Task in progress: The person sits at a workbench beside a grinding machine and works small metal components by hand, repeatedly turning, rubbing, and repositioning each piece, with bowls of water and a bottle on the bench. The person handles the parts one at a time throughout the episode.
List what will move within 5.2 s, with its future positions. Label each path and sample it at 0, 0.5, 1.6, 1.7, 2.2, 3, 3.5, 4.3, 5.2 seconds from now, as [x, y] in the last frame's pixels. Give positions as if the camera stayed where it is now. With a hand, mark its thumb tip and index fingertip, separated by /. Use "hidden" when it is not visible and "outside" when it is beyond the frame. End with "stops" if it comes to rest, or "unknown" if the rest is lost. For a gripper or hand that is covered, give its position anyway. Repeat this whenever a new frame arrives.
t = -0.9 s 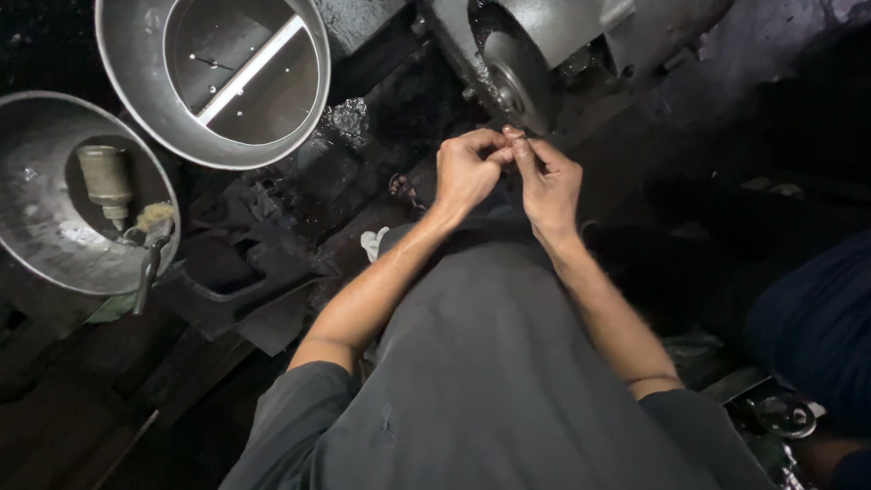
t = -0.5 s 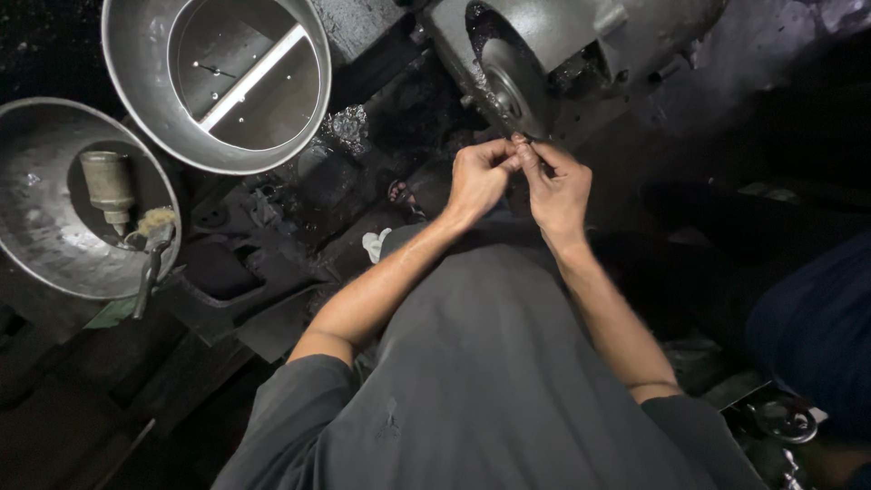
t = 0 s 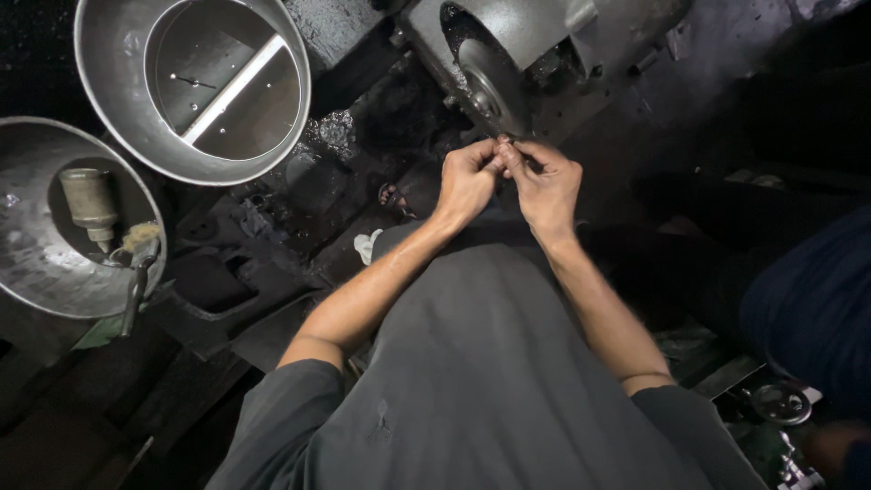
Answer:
small round metal component: [504, 142] [511, 142] [497, 148] [498, 147] [495, 141] [496, 138] [499, 138] [503, 139] [527, 152]
left hand: [505, 150]/[510, 155] [511, 151]/[518, 156] [496, 159]/[491, 153] [496, 159]/[491, 151] [496, 155]/[496, 147] [492, 155]/[497, 147] [492, 154]/[499, 149] [494, 154]/[502, 152] [506, 165]/[520, 157]
right hand: [504, 148]/[506, 139] [508, 149]/[511, 140] [500, 155]/[494, 149] [500, 155]/[494, 148] [500, 151]/[495, 142] [498, 149]/[497, 138] [500, 149]/[498, 138] [501, 148]/[503, 140] [517, 159]/[526, 151]

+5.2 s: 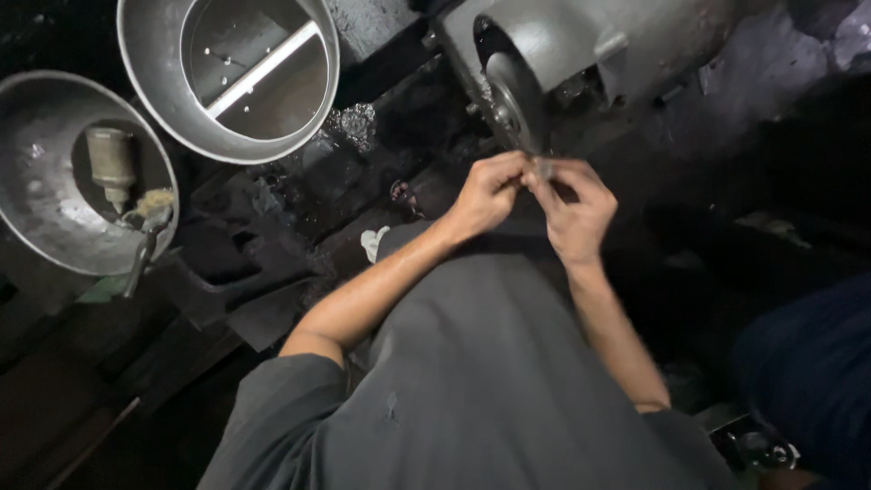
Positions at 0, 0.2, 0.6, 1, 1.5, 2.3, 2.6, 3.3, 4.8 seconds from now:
small round metal component: [542, 169] [551, 191] [525, 167] [517, 159] [516, 157] [517, 158] [518, 156] [524, 155] [517, 160]
left hand: [519, 179]/[535, 172] [543, 193]/[547, 179] [522, 183]/[519, 174] [518, 174]/[514, 165] [516, 174]/[513, 168] [517, 173]/[516, 168] [518, 170]/[519, 168] [514, 169]/[519, 169] [513, 175]/[511, 167]
right hand: [531, 174]/[541, 167] [542, 186]/[556, 181] [520, 179]/[525, 166] [520, 169]/[512, 161] [518, 166]/[515, 156] [519, 167]/[518, 154] [518, 165]/[518, 155] [521, 163]/[524, 156] [518, 169]/[512, 165]

